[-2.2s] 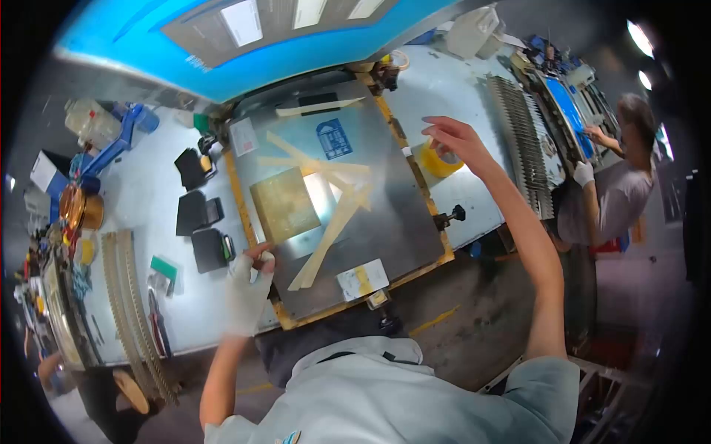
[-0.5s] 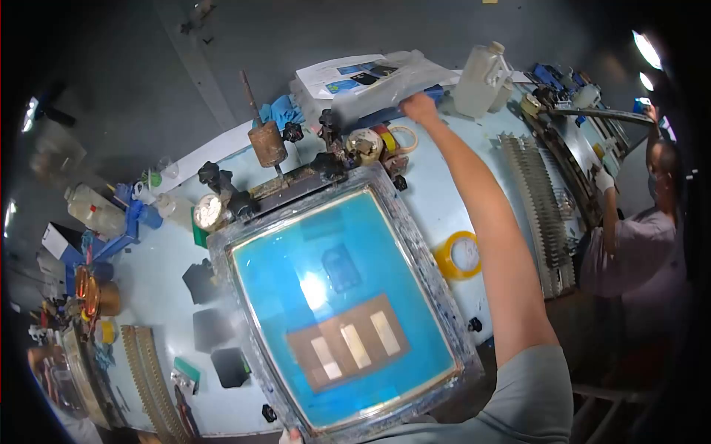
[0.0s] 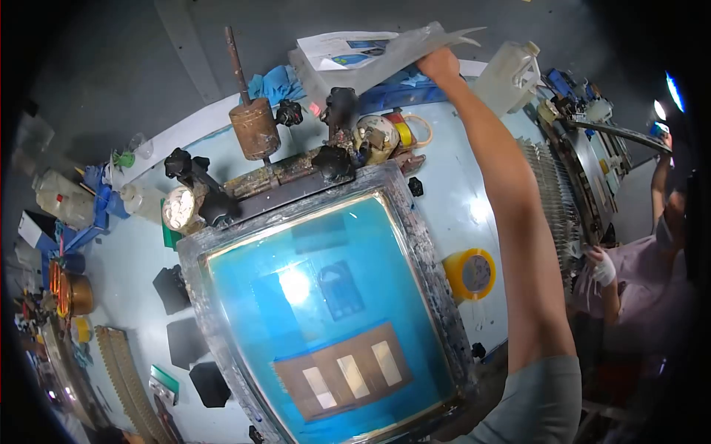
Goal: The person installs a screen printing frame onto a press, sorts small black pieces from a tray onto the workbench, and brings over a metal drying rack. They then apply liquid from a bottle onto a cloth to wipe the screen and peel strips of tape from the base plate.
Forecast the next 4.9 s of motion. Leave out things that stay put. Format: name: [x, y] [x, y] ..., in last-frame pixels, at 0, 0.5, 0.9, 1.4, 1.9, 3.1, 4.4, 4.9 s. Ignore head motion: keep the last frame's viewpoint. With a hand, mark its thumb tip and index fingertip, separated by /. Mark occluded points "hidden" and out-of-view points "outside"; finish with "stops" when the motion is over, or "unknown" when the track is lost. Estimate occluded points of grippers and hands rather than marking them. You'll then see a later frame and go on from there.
blue screen printing frame: [333, 327] [331, 319] [333, 324] [327, 341] stops
clear plastic bag with printed sheet: [381, 58] [370, 54] [362, 55] [373, 67] stops
light blue cloth: hidden [417, 70] [425, 67] [464, 56] outside outside [162, 436] outside

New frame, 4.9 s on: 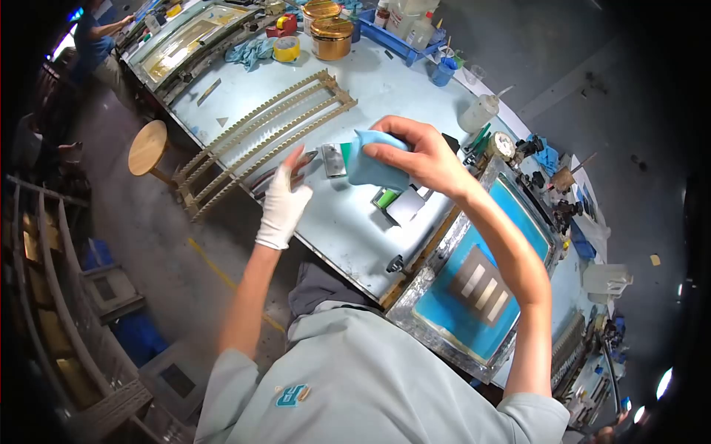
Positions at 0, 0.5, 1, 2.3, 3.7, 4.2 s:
light blue cloth: [375, 162] [378, 195] [375, 175] [349, 115] [353, 66] [358, 84]
clear bottle with red cap: [421, 31] [421, 31] [421, 31] [421, 31] [394, 99] [411, 86]
left hand: [312, 187]/[307, 147] [360, 187]/[364, 181] [338, 161]/[342, 151] [341, 92]/[347, 90] [345, 51]/[354, 52] [362, 73]/[360, 66]
right hand: [369, 152]/[367, 146] [398, 195]/[391, 171] [409, 162]/[405, 164] [479, 67]/[511, 65] [394, 105]/[394, 67] [417, 89]/[440, 65]

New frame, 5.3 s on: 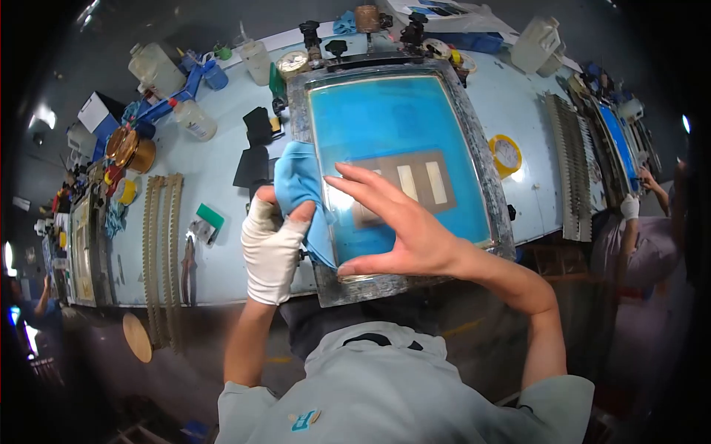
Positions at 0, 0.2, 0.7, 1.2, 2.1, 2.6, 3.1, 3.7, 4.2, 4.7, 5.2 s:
blue screen printing frame: [394, 172] [394, 172] [394, 172] [400, 180] [408, 28] stops
light blue cloth: [302, 194] [325, 184] [421, 191] [484, 33] [473, 75] stops
masking tape strip: hidden hidden hidden hidden [384, 142] [383, 139] [390, 141] [422, 155] [330, 174] [339, 169] [393, 158]
masking tape strip: hidden hidden hidden hidden [372, 137] [372, 137] [372, 137] [372, 137] [381, 137] [381, 141] [409, 178]
left hand: [310, 203]/[298, 194] [336, 190]/[328, 181] [332, 226]/[334, 215] [313, 278]/[328, 294] [308, 96]/[324, 98] [373, 207]/[375, 197] [373, 209]/[375, 200] [430, 165]/[426, 157] [344, 161]/[353, 168] [351, 160]/[357, 159] [404, 166]/[400, 146]
right hand: [345, 279]/[327, 187] [364, 291]/[356, 200] [446, 190]/[430, 186] [484, 29]/[482, 35] [396, 130]/[391, 122] [334, 124]/[333, 120] [385, 111]/[388, 106] [435, 145]/[435, 137] [347, 104]/[347, 102] [355, 101]/[362, 110] [418, 143]/[412, 156]

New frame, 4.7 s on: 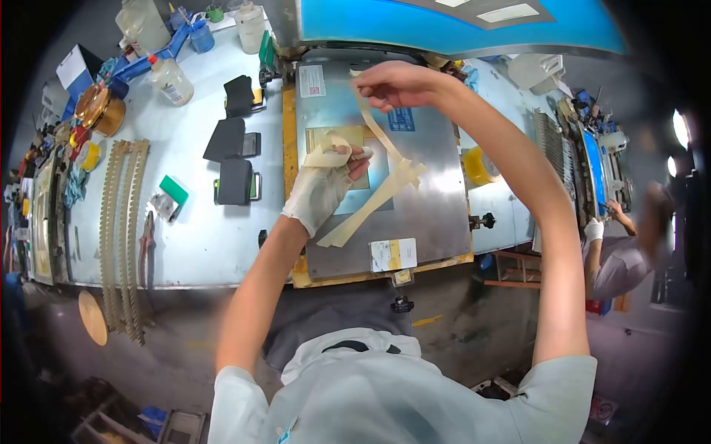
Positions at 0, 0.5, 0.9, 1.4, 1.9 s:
masking tape strip: [328, 154] [389, 151] [360, 186] [329, 191] [325, 186]
masking tape strip: [378, 131] [408, 176] [374, 173] [349, 177] [344, 174]
left hand: [344, 146]/[349, 146] [400, 161]/[399, 139] [376, 168]/[383, 156] [362, 175]/[353, 179] [351, 172]/[357, 165]
right hand: [356, 84]/[362, 94] [428, 141]/[416, 153] [441, 154]/[427, 149] [416, 170]/[416, 168] [425, 175]/[423, 162]

